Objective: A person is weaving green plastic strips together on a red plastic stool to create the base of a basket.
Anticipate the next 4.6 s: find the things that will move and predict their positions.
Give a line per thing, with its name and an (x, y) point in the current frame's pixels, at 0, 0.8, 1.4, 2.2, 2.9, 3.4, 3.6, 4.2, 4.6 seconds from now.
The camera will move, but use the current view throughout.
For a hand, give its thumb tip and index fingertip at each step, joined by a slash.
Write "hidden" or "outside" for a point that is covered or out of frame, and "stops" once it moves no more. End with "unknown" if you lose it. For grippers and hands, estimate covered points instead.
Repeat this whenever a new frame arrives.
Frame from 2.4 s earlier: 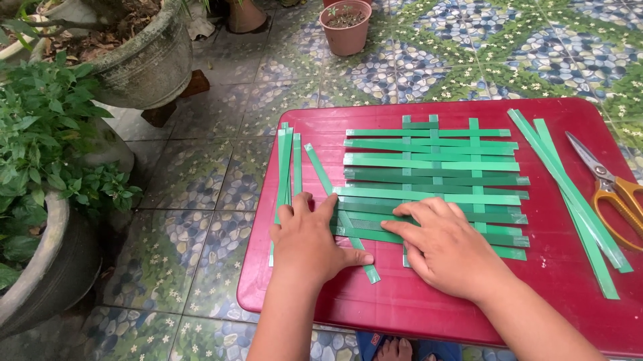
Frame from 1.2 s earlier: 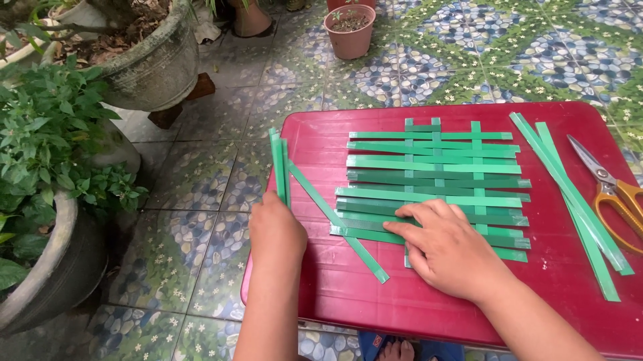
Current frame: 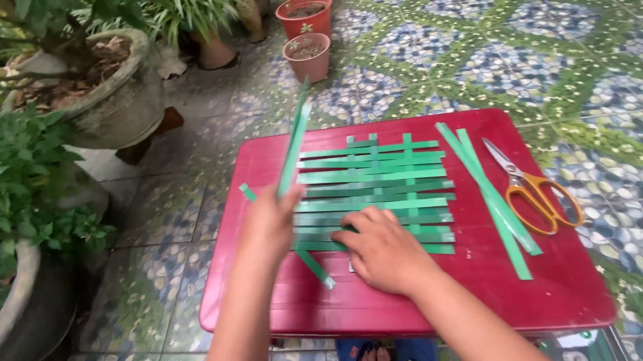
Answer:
bunch of green plastic strips: (293, 152) (398, 168) (390, 176) stops
left hand: (303, 189)/(292, 194) (377, 171)/(378, 157) (296, 247)/(288, 219) (298, 248)/(282, 228) (299, 247)/(283, 235) (293, 240)/(282, 227) (282, 232)/(283, 228) (278, 226)/(288, 235) (280, 225)/(282, 235)
right hand: (351, 249)/(338, 242) (362, 250)/(348, 243) (355, 251)/(338, 238) (355, 248)/(335, 235) (351, 255)/(332, 242) (316, 276)/(304, 254) stops

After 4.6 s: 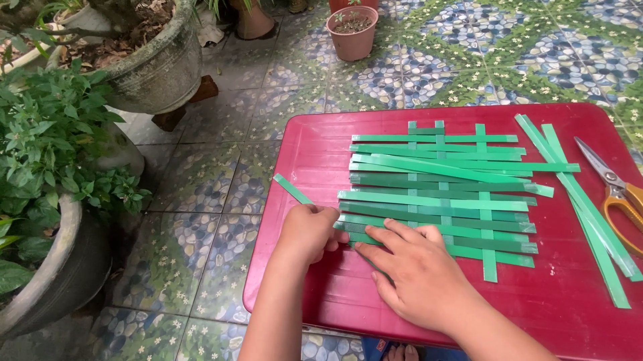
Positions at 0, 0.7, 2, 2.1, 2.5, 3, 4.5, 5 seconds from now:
left hand: (333, 213)/(333, 224) (330, 214)/(333, 221) (325, 227)/(333, 228) (326, 227)/(329, 231) (339, 214)/(335, 225) (327, 214)/(327, 228) (340, 210)/(335, 211) (334, 213)/(335, 217)

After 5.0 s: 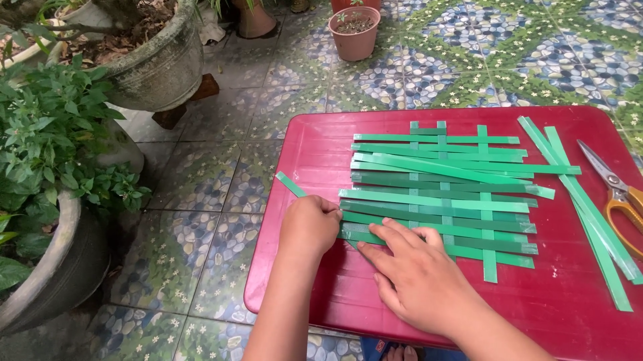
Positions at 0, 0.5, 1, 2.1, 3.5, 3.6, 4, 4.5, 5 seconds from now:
left hand: (336, 213)/(337, 217) (323, 217)/(330, 212) (329, 215)/(330, 210) (319, 186)/(293, 152) (335, 200)/(335, 195) (334, 200)/(336, 195) (334, 202)/(337, 198) (336, 204)/(340, 200) (336, 206)/(338, 204)
right hand: (378, 272)/(361, 247) (379, 273)/(363, 247) (378, 276)/(363, 247) (363, 268)/(361, 221) stops

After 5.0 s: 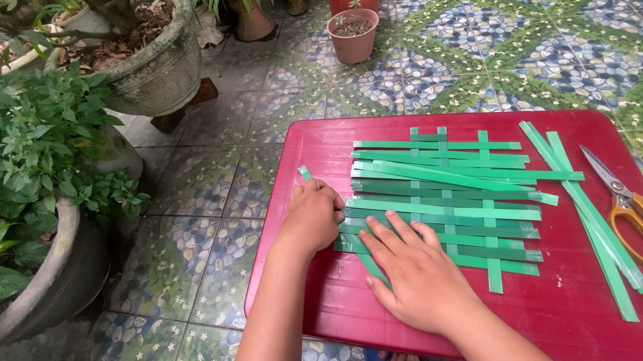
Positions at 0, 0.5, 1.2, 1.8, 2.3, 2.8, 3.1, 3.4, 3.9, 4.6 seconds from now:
left hand: (337, 213)/(339, 211) (329, 209)/(346, 203) (353, 202)/(348, 201) (353, 197)/(341, 185) (356, 196)/(340, 190) (358, 198)/(335, 181) (354, 198)/(335, 185) (335, 191)/(334, 183) (342, 196)/(339, 185) (350, 198)/(347, 187)
right hand: (366, 278)/(362, 233) (366, 278)/(362, 233) (367, 278)/(361, 233) (367, 278)/(363, 232) (367, 278)/(363, 232) (368, 278)/(364, 232) (367, 277)/(363, 232) (369, 280)/(365, 230) (375, 269)/(378, 218) (373, 276)/(378, 218)

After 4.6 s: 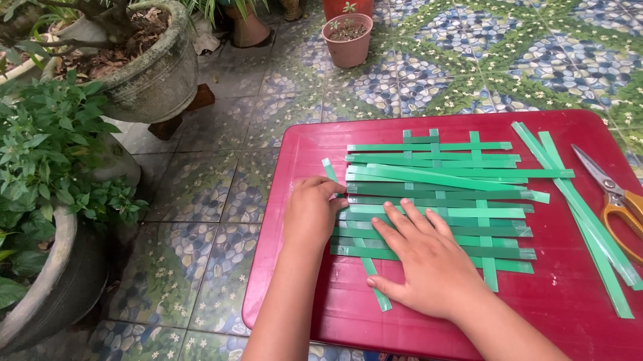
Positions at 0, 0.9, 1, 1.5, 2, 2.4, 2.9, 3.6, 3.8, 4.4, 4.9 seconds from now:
left hand: (345, 201)/(343, 191) (352, 204)/(344, 193) (354, 205)/(344, 193) (351, 204)/(344, 195) (338, 196)/(343, 196) (344, 206)/(337, 205) (352, 198)/(336, 197) (353, 190)/(333, 193) (352, 195)/(334, 183) (352, 195)/(332, 175) (354, 191)/(327, 168)
right hand: (368, 279)/(373, 221) (366, 282)/(382, 210) stops

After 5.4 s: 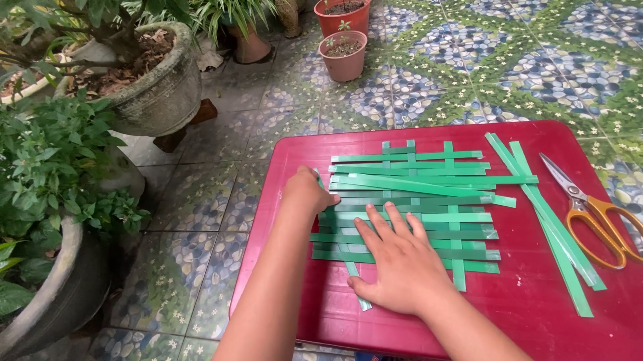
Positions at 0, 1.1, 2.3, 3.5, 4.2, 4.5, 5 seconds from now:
left hand: (340, 198)/(310, 176) (338, 196)/(313, 187) (329, 189)/(322, 193) (335, 188)/(308, 175) (358, 192)/(364, 183) (362, 192)/(369, 177) (363, 189)/(369, 172)

